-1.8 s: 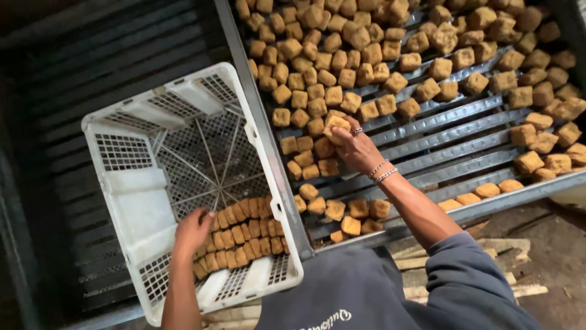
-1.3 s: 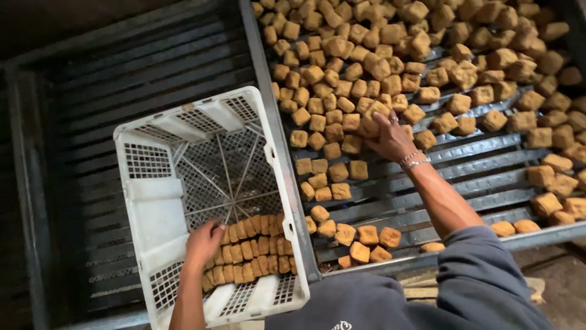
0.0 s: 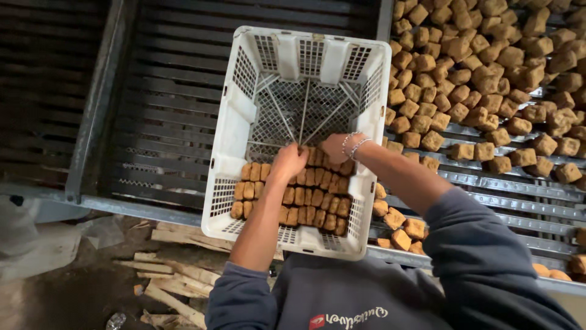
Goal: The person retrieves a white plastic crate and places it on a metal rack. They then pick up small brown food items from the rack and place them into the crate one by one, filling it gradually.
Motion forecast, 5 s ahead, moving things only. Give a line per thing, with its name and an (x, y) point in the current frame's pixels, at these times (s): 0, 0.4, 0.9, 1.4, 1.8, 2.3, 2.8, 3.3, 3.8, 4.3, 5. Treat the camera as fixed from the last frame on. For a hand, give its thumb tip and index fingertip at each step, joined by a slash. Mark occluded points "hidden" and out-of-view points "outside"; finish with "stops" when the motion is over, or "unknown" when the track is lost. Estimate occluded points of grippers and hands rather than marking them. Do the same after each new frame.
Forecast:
handful of fried tofu cubes: hidden hidden (554, 167) (528, 158) (511, 163) (506, 143) (467, 141) (429, 129) (275, 121) (270, 154) (266, 155)
left hand: (306, 148)/(298, 151) (297, 162)/(295, 155) (295, 165)/(287, 151) (299, 162)/(289, 151) (300, 162)/(292, 150) (300, 164)/(292, 152) (302, 164)/(294, 150) (303, 163)/(294, 147) (253, 120)/(250, 116) (260, 125)/(258, 136) (295, 144)/(285, 141)
right hand: (336, 160)/(328, 152) (310, 159)/(307, 144) (533, 160)/(545, 157) (521, 166)/(536, 158) (494, 171)/(522, 160) (479, 157)/(514, 145) (447, 151)/(476, 134) (429, 148)/(435, 130) (290, 146)/(275, 119) (275, 159)/(267, 155) (435, 167)/(437, 152)

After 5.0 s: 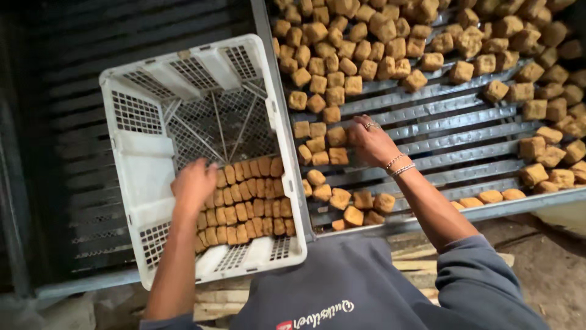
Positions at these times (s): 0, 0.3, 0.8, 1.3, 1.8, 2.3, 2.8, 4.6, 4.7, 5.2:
handful of fried tofu cubes: hidden (339, 154) (332, 141) (336, 103) (321, 91) (309, 94) (299, 90) (249, 154) stops
left hand: (215, 166)/(207, 164) (247, 183)/(235, 171) (247, 188)/(234, 175) (246, 184)/(236, 172) (246, 186)/(236, 174) (245, 185)/(236, 174) (244, 183)/(234, 172) (233, 158)/(219, 149) stops
right hand: (356, 137)/(351, 123) (348, 164)/(345, 153) (340, 153)/(333, 141) (328, 119)/(339, 95) (317, 114)/(322, 91) (315, 116)/(311, 91) (303, 111)/(295, 89) (456, 80)/(461, 72) (527, 110)/(549, 99) (412, 146)/(438, 134)

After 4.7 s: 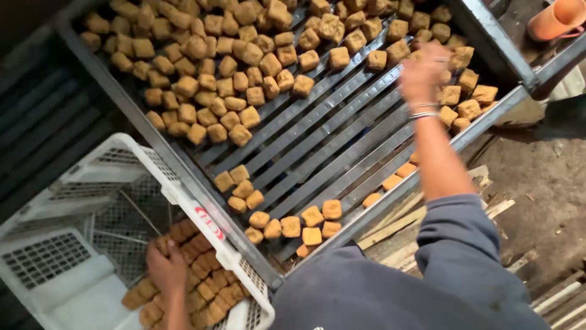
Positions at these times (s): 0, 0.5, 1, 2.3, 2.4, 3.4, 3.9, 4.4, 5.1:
handful of fried tofu cubes: hidden hidden (398, 109) (275, 169) (281, 164) (240, 169) (95, 268) (150, 254) hidden
left hand: (173, 239)/(157, 236) (171, 239)/(152, 237) (172, 238)/(153, 235) (171, 236)/(152, 233) (172, 236)/(153, 233) (181, 247)/(167, 238) (104, 288)/(102, 283) (119, 238)/(131, 240) (141, 252)/(135, 247)
right hand: (409, 63)/(421, 45) (330, 141)/(348, 119) (381, 118)/(398, 108) (281, 188)/(278, 168) (282, 178)/(281, 160) (248, 186)/(237, 162) (131, 263)/(86, 256) (143, 262)/(137, 258) (141, 256)/(116, 248)

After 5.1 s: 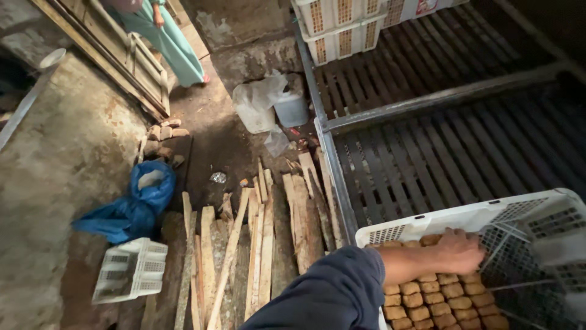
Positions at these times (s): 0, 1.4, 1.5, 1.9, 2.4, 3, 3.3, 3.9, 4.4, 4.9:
white plastic crate: (490, 275) (490, 275) (490, 275) (490, 275) (490, 275) (490, 275) (456, 275) (431, 227) (453, 227) (466, 238)
left hand: (472, 264)/(475, 256) outside outside outside outside outside (422, 218)/(418, 199) (389, 182)/(375, 178) (395, 184)/(385, 170) (364, 210)/(367, 206)
right hand: (476, 270)/(491, 250) outside outside outside outside outside outside outside outside outside/(502, 325)

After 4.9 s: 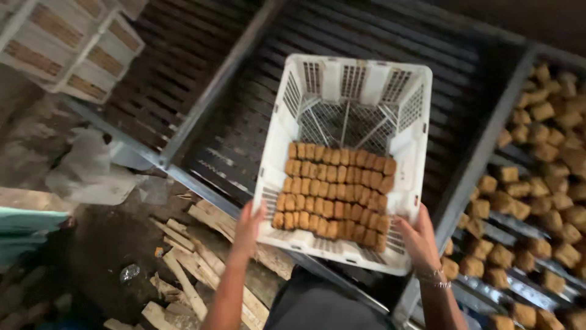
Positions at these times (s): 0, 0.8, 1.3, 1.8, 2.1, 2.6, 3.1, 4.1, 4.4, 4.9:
white plastic crate: (343, 163) (402, 119) (451, 74) (456, 77) stops
fried tofu cube: hidden hidden hidden hidden hidden hidden hidden (265, 191) (223, 190) (223, 190)
fried tofu cube: hidden hidden hidden hidden hidden hidden hidden (449, 288) (445, 284) (433, 252)
fried tofu cube: hidden hidden hidden hidden hidden hidden hidden (444, 260) (446, 259) (439, 242)
left hand: (263, 206)/(264, 198) (363, 192)/(361, 198) (390, 129)/(373, 130) (423, 181)/(409, 172) (440, 185)/(418, 166) (499, 208)/(502, 180) (484, 259)/(480, 233) (416, 287)/(413, 274) stops
right hand: (403, 220)/(407, 199) (459, 214)/(472, 203) outside/(567, 327) outside outside outside (576, 227)/outside (473, 271)/(469, 260) (456, 291)/(456, 279) (462, 273)/(466, 247)

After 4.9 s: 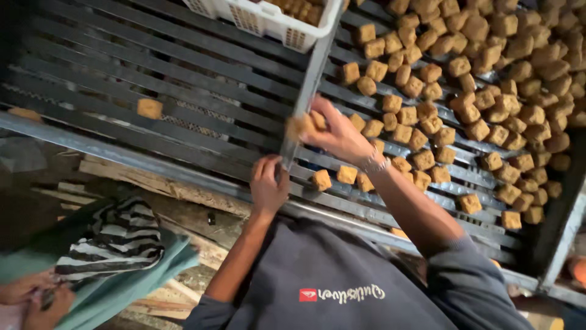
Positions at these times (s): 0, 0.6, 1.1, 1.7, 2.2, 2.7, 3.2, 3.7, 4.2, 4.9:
fried tofu cube: (297, 128) (170, 116) stops
fried tofu cube: (311, 122) (151, 91) stops
fried tofu cube: (320, 180) (328, 183) (162, 74) stops
fried tofu cube: (347, 174) (352, 175) (208, 51) (141, 22) stops
fried tofu cube: hidden hidden hidden (300, 126) (135, 58) stops
fried tofu cube: hidden hidden hidden hidden hidden hidden (328, 101) (208, 20) stops
left hand: (282, 166)/(279, 157) (337, 184)/(332, 163) (261, 145)/(252, 128) (333, 209)/(330, 199) (332, 203)/(331, 191) (317, 171)/(318, 164) (318, 156)/(320, 148) stops
right hand: (312, 137)/(316, 111) (356, 182)/(366, 166) (320, 150)/(318, 122) (335, 146)/(340, 123) (386, 184)/(384, 161) (381, 132)/(384, 118) (336, 115)/(345, 92) (374, 120)/(384, 95) (344, 85)/(344, 60) (338, 90)/(339, 59)

